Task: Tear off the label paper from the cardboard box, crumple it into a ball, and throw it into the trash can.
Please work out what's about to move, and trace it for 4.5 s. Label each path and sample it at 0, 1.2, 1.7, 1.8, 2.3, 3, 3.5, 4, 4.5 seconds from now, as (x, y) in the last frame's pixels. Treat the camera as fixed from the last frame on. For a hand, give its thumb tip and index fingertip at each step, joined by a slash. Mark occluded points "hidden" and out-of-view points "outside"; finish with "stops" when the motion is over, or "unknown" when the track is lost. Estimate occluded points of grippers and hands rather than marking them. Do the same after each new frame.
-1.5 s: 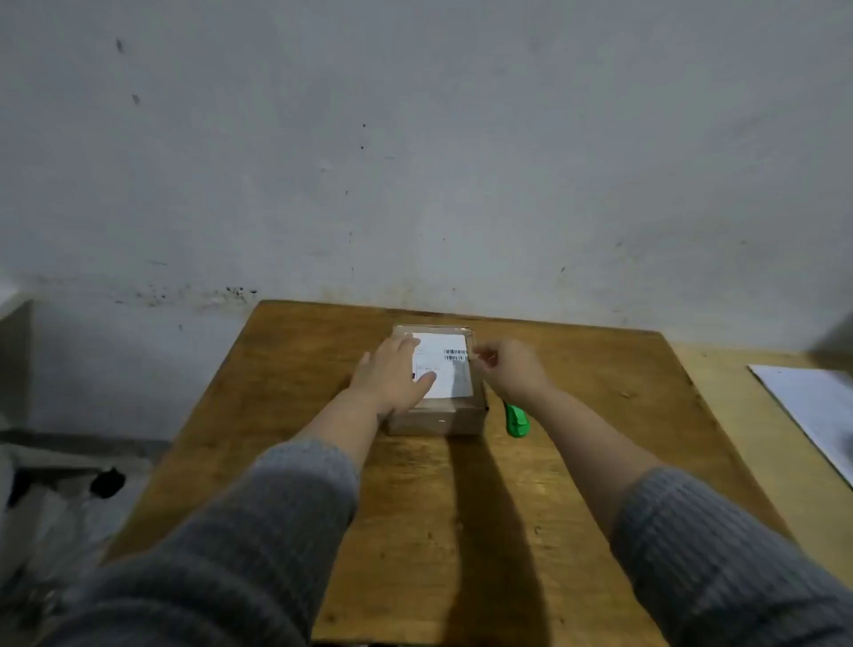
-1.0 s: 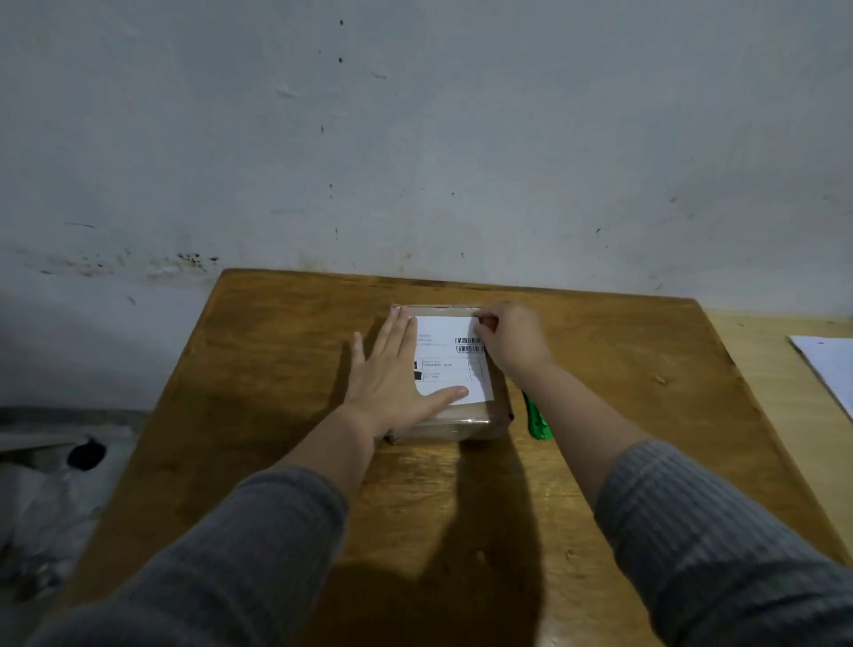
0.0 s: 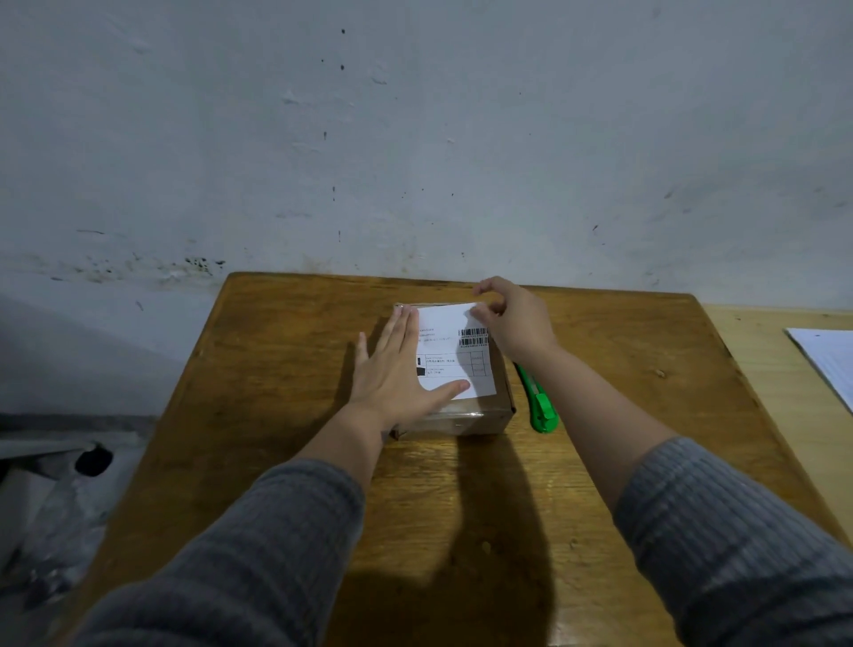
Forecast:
white shipping label: (452, 351) (479, 343) (584, 430) (615, 478) outside outside outside outside outside
left hand: (468, 378)/(412, 302) (464, 346)/(426, 288) (578, 385)/(576, 384) (610, 432)/(609, 435) (667, 631)/(670, 631) outside outside outside outside
right hand: (474, 305)/(473, 296) (513, 300)/(508, 308) (614, 381)/(612, 393) (645, 430)/(632, 426) outside outside outside outside outside

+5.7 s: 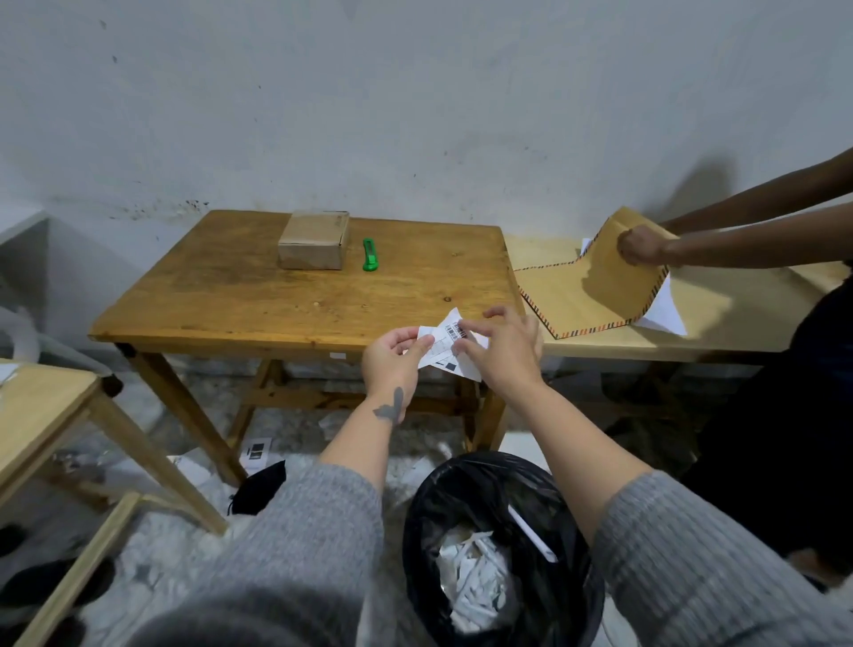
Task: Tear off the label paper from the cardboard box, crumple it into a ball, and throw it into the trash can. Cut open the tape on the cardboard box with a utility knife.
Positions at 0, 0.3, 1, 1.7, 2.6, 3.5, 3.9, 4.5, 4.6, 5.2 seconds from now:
white shipping label: (449, 344) (444, 347) (441, 357) (467, 362) (523, 476) hidden hidden hidden hidden hidden
left hand: (432, 334)/(424, 329) (435, 334)/(429, 328) (441, 335)/(449, 329) (465, 343)/(471, 353) (517, 454)/(522, 459) (478, 423)/(486, 421) (383, 293)/(388, 293) (315, 227)/(322, 229) (315, 224)/(322, 226) (315, 224)/(306, 212)
right hand: (454, 334)/(460, 321) (447, 339)/(453, 328) (434, 342)/(447, 347) (484, 356)/(486, 363) (541, 471)/(536, 466) (511, 431)/(504, 429) (418, 294)/(411, 296) (361, 245)/(360, 245) (367, 248)/(368, 249) (368, 257)/(376, 251)

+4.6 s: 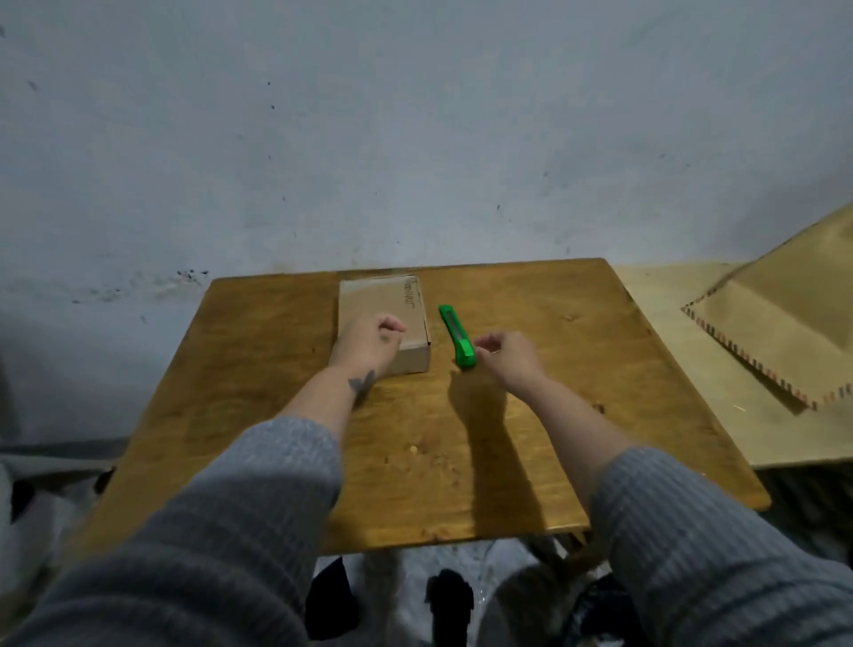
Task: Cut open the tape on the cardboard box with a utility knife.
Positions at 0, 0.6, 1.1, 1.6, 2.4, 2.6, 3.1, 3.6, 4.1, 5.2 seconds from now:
green utility knife: (458, 336) (456, 326) (446, 275) (417, 271) (382, 268) (380, 268) (415, 264) (422, 262) (429, 267) (405, 331)
left hand: (398, 329)/(407, 328) (382, 310)/(361, 287) (380, 309)/(360, 286) (385, 313)/(359, 286) (392, 317)/(358, 287) (392, 318)/(359, 288) (393, 318)/(360, 288) (402, 321)/(362, 287) (403, 321)/(363, 287) (365, 364)/(349, 305)
right hand: (475, 350)/(473, 346) (458, 343)/(463, 327) (448, 292)/(443, 262) (426, 279)/(417, 260) (392, 263)/(380, 255) (389, 263)/(376, 256) (424, 254)/(412, 248) (432, 254)/(418, 249) (452, 260)/(422, 249) (411, 331)/(401, 316)

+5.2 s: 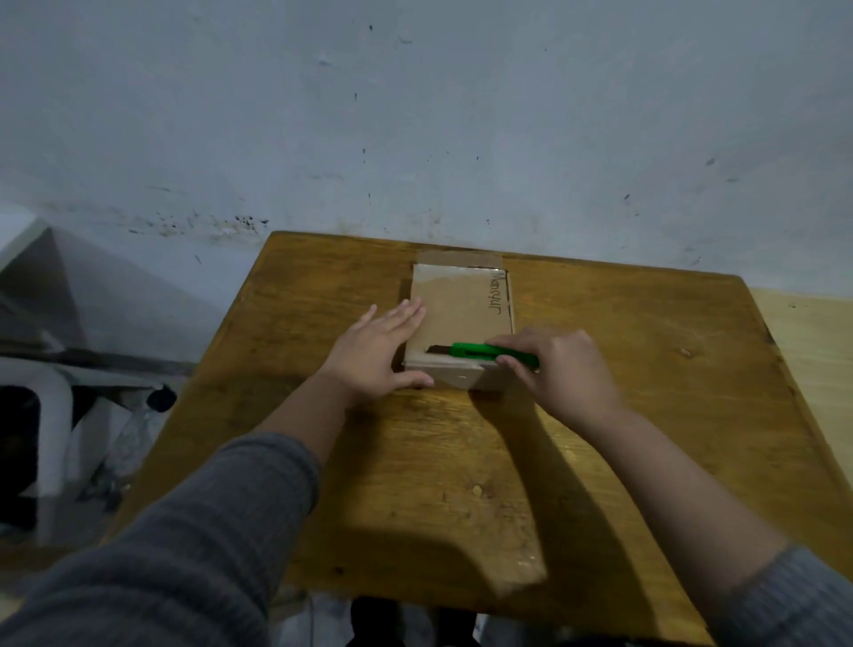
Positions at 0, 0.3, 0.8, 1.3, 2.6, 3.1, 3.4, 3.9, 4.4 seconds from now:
green utility knife: (493, 352) (473, 361) (462, 360) (489, 360) (531, 355) (586, 344) (616, 318) (586, 291) (574, 303)
left hand: (435, 377)/(426, 299) (435, 376)/(424, 299) (436, 376)/(424, 299) (435, 375)/(424, 299) (491, 380)/(483, 297) (499, 377)/(484, 299) (508, 316)/(490, 274) stops
right hand: (502, 355)/(491, 332) (484, 361)/(470, 340) (474, 363)/(461, 341) (505, 361)/(490, 339) (549, 359)/(531, 341) (595, 346)/(580, 329) (618, 322)/(613, 296) (581, 300)/(592, 289) (570, 312)/(588, 300)

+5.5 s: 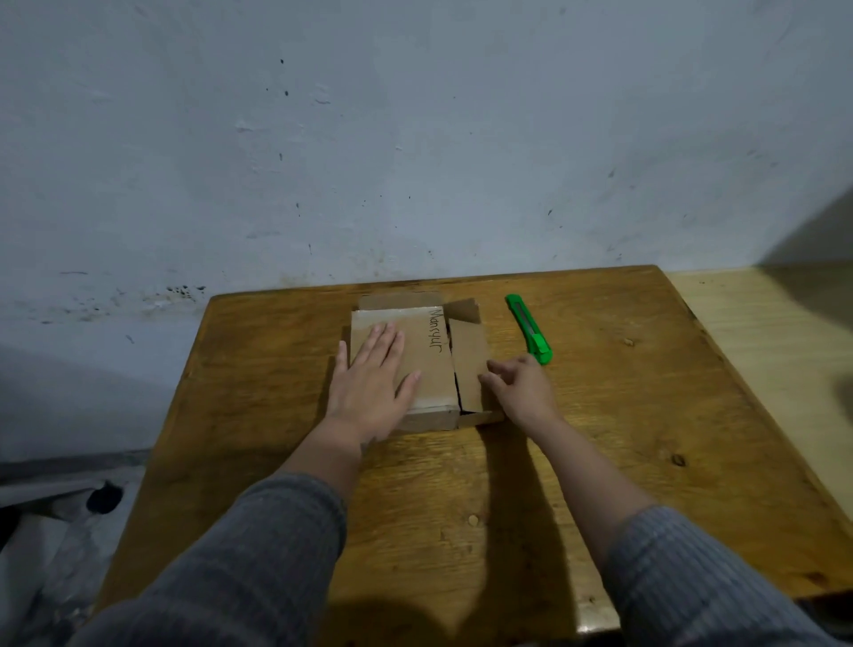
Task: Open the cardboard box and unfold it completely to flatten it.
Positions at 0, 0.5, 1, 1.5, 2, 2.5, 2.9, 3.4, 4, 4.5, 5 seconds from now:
brown cardboard box: (416, 365) (380, 378) (379, 379) (403, 372) (402, 366) (392, 374) (399, 436) (428, 503) (430, 510) (430, 492) (425, 460)
left hand: (417, 366)/(400, 325) (381, 379)/(365, 336) (409, 389)/(370, 340) (420, 390)/(382, 335) (416, 385)/(382, 330) (370, 384)/(349, 345) (353, 450)/(309, 396) (366, 508)/(339, 443) (370, 505)/(344, 441) (366, 469)/(330, 424) (362, 447)/(356, 399)
right hand: (484, 371)/(493, 359) (446, 412)/(438, 391) (438, 415)/(428, 396) (494, 415)/(509, 389) (459, 314)/(443, 303) (475, 335)/(465, 329) (501, 427)/(497, 406) (485, 490)/(474, 458) (498, 439)/(492, 405) (501, 435)/(521, 374) (483, 359)/(488, 323)

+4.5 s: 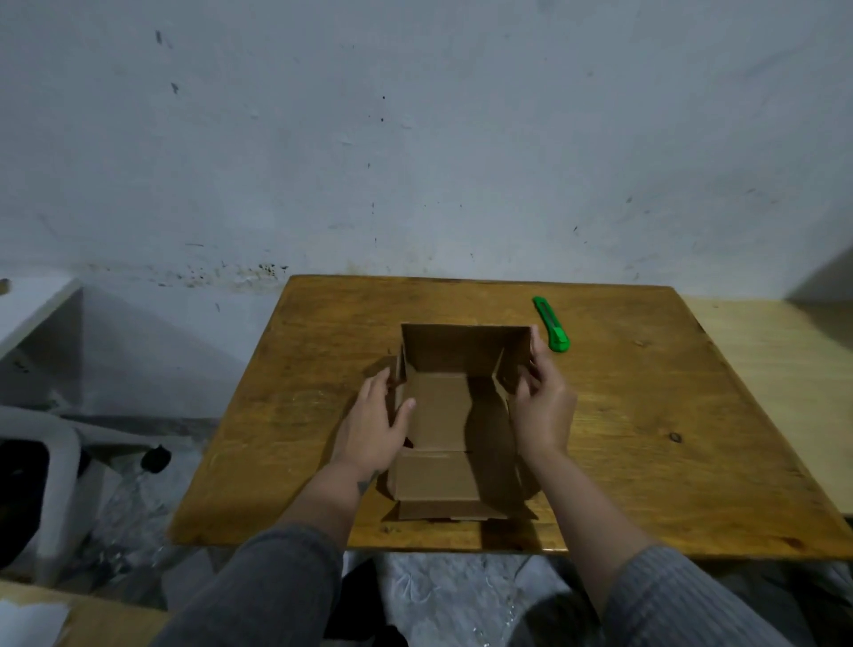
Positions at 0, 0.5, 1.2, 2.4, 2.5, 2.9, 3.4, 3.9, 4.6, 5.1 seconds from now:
brown cardboard box: (460, 416) (457, 399) (457, 394) (451, 410) (451, 410) (445, 410) (440, 408) (443, 407) (452, 396) (451, 401)
left hand: (411, 395)/(385, 362) (409, 380)/(407, 346) (426, 382)/(408, 349) (396, 450)/(384, 401) (392, 450)/(367, 397) (379, 456)/(309, 413) (412, 403)/(379, 358) (434, 383)/(391, 346) (427, 373)/(389, 346) (448, 446)/(389, 386)
right hand: (521, 376)/(540, 325) (511, 326)/(517, 298) (482, 345)/(491, 312) (433, 459)/(442, 416) (433, 458)/(442, 415) (432, 458)/(442, 414) (469, 394)/(474, 361) (498, 352)/(519, 333) (522, 298)/(532, 274) (533, 315)/(545, 292)

